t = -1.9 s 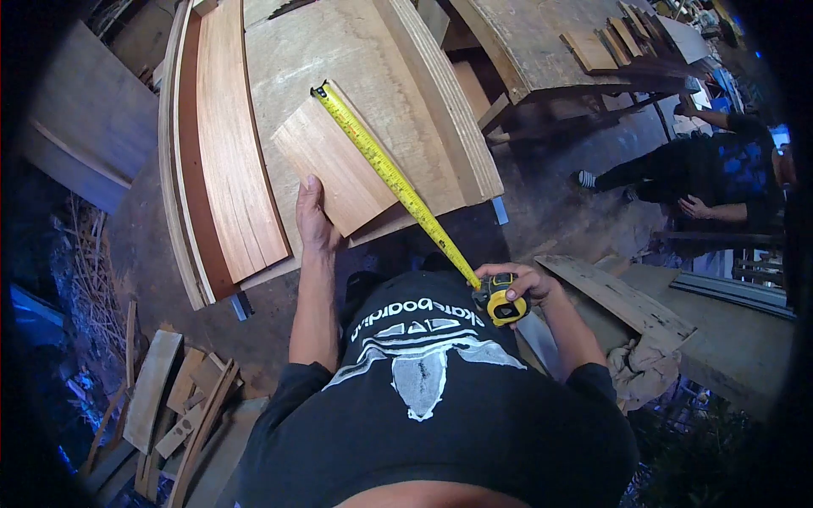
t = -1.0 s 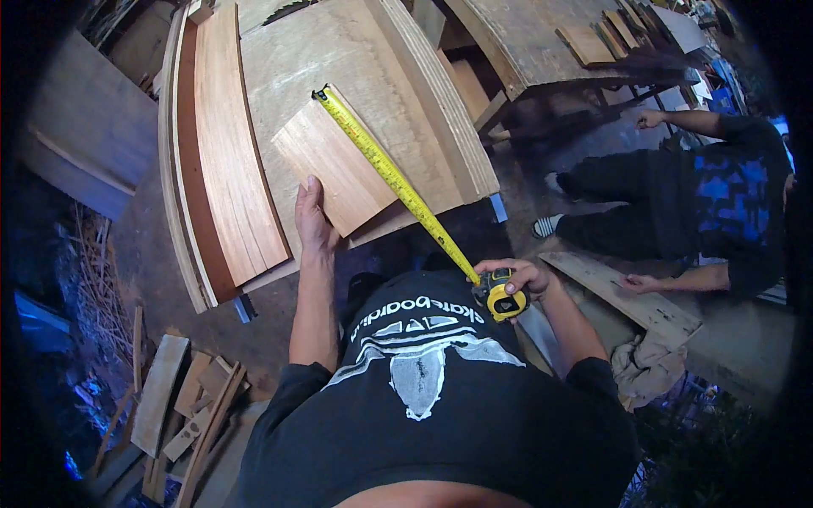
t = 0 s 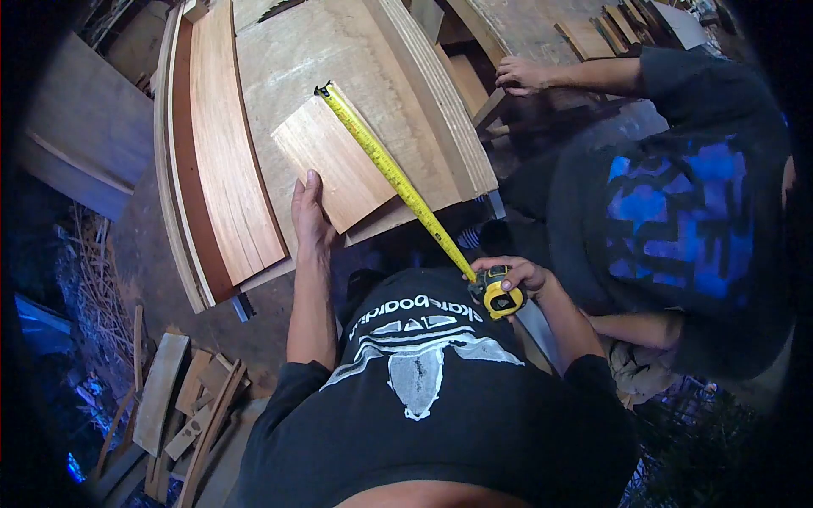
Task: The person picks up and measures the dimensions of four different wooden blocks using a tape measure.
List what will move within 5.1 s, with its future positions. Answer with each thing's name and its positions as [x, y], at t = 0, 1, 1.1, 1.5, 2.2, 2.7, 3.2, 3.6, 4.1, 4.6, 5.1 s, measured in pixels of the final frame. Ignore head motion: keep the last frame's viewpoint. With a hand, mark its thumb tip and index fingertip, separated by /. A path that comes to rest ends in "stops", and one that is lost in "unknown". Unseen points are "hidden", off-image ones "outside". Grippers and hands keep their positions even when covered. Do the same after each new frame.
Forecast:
left hand: [311, 173]/[318, 162] [312, 173]/[317, 162] [312, 173]/[317, 162] [310, 172]/[317, 162] [309, 172]/[316, 161] [309, 172]/[316, 163] [310, 172]/[318, 163] [311, 172]/[318, 163] [313, 169]/[319, 161] [345, 190]/[330, 163] [409, 233]/[408, 190]

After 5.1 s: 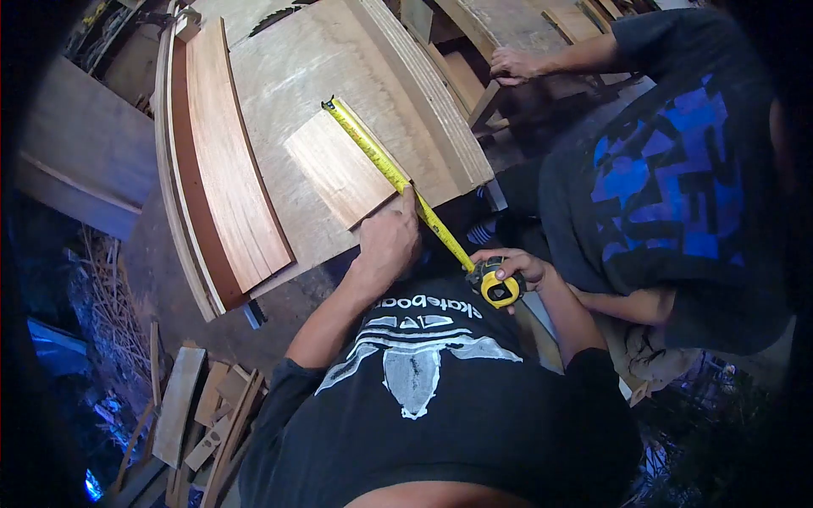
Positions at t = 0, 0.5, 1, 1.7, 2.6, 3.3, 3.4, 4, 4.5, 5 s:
yellow and black tape measure: [497, 284] [497, 284] [499, 283] [500, 282] [473, 263] [419, 218] [414, 207] [374, 135] [354, 108] [351, 102]
left hand: [407, 229]/[403, 187] [416, 226]/[402, 187] [421, 225]/[403, 192] [431, 234]/[405, 194] [367, 241]/[344, 214] [313, 273]/[283, 259] [304, 285]/[275, 272] [217, 358]/[199, 352] [212, 331]/[181, 324] [216, 291]/[190, 292]
right hand: [501, 275]/[468, 268] [500, 277]/[469, 269] [503, 274]/[470, 268] [506, 273]/[469, 269] [471, 238]/[448, 232] [419, 191]/[410, 172] [413, 183]/[409, 160] [362, 146]/[381, 106] [348, 119]/[360, 83] [340, 102]/[354, 79]

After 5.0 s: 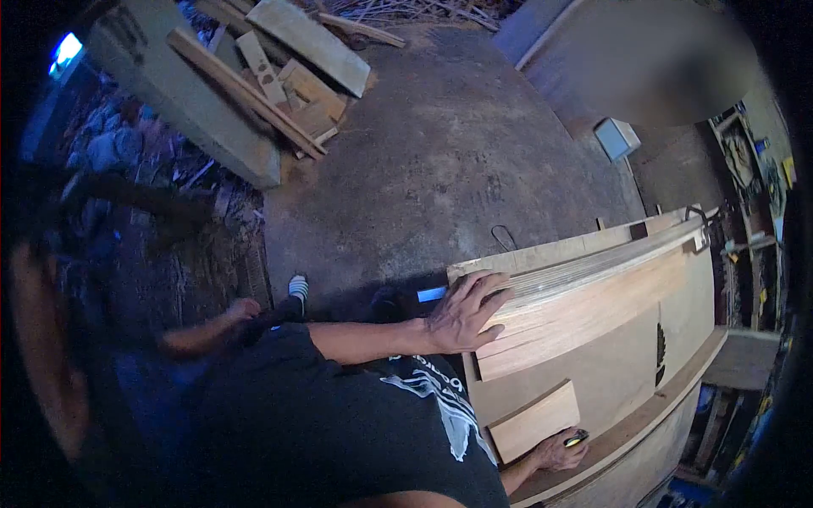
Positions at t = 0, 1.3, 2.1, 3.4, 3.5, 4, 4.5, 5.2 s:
yellow and black tape measure: [575, 439] [572, 442] [572, 442] [576, 438] [579, 432] [581, 433] [505, 480] [459, 493]
tan wooden block with rounded edges: hidden hidden hidden [517, 138] [517, 138] [517, 138] [517, 138] [619, 308]
left hand: [496, 328]/[507, 290] [340, 308]/[347, 286] [314, 332]/[323, 316] [333, 337]/[345, 318] [351, 350]/[364, 330] [520, 421]/[540, 390] [533, 435]/[540, 421] [599, 283]/[601, 289]
right hand: [579, 429]/[590, 439] [496, 414]/[526, 426] [498, 415]/[524, 426] [555, 444]/[589, 442] [560, 440]/[596, 431] [557, 447]/[600, 426] [491, 483]/[530, 472] [456, 489]/[483, 481]

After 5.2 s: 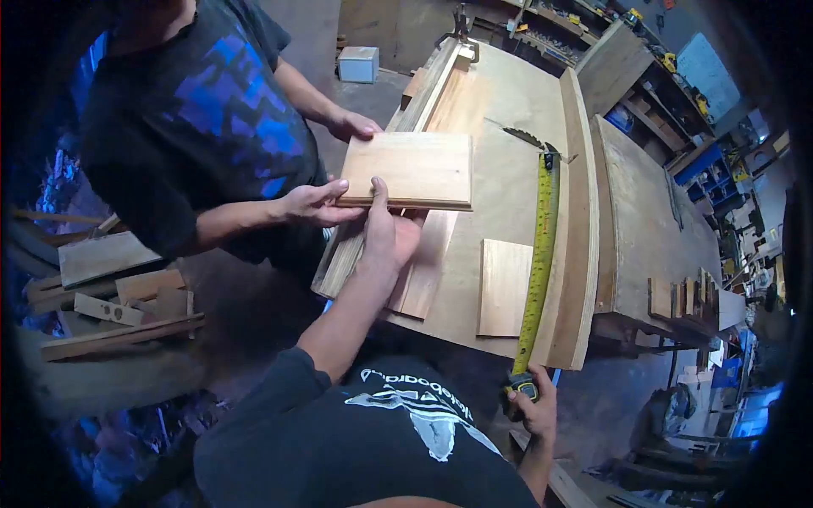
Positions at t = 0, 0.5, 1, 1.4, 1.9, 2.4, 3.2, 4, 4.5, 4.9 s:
yellow and black tape measure: [520, 394] [512, 403] [478, 414] [471, 415] [472, 415] [470, 415] [467, 419] stops
tan wooden block with rounded edges: [408, 170] [448, 231] [461, 249] [459, 244] [462, 245] [456, 232] [454, 237] [450, 239] stops
left hand: [377, 177]/[397, 174] [420, 224]/[459, 218] [475, 217]/[510, 213] [473, 209]/[497, 198] [480, 209]/[501, 193] [475, 198]/[497, 188] [475, 198]/[495, 187] [472, 202]/[490, 192] [468, 204]/[487, 198] [467, 205]/[488, 199]
right hand: [509, 396]/[520, 368] [506, 406]/[515, 374] [470, 409]/[468, 387] [468, 406]/[462, 385] [485, 394]/[456, 379] [487, 394]/[449, 382] [485, 399]/[446, 385] [479, 402]/[447, 387] stops

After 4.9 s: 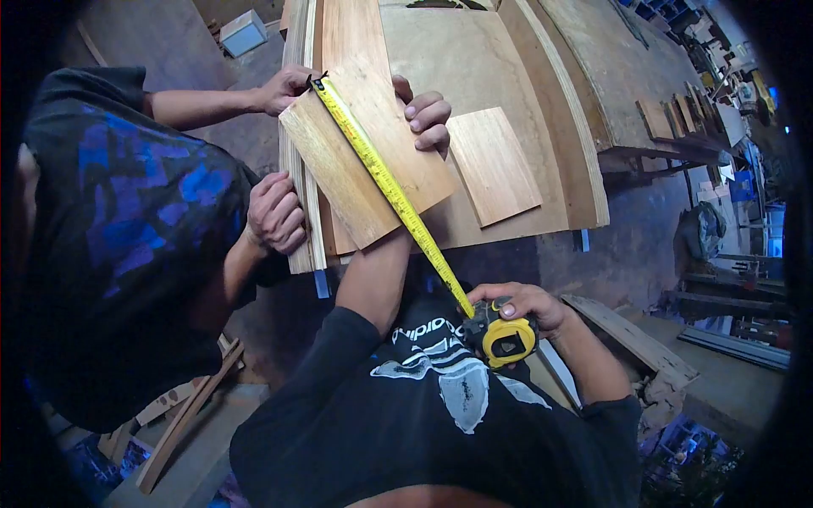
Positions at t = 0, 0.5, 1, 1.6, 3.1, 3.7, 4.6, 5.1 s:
yellow and black tape measure: [503, 335] [503, 337] [521, 304] [649, 133] [626, 119] stops
tan wooden block with rounded edges: [367, 154] [368, 153] [379, 172] [468, 193] [663, 138] [632, 96] [668, 108] [668, 108]
left hand: [381, 98]/[397, 78] [379, 100]/[399, 79] [389, 146]/[417, 142] [432, 181]/[423, 184] [524, 225]/[481, 191] [541, 193]/[488, 175] [538, 180]/[483, 156] [533, 197]/[478, 168]
right hand: [503, 313]/[463, 308] [501, 314]/[464, 308] [546, 279]/[511, 247] [648, 130]/[658, 123] [679, 156]/[677, 148] [641, 102]/[637, 104] [651, 137]/[665, 121] [576, 170]/[578, 141]

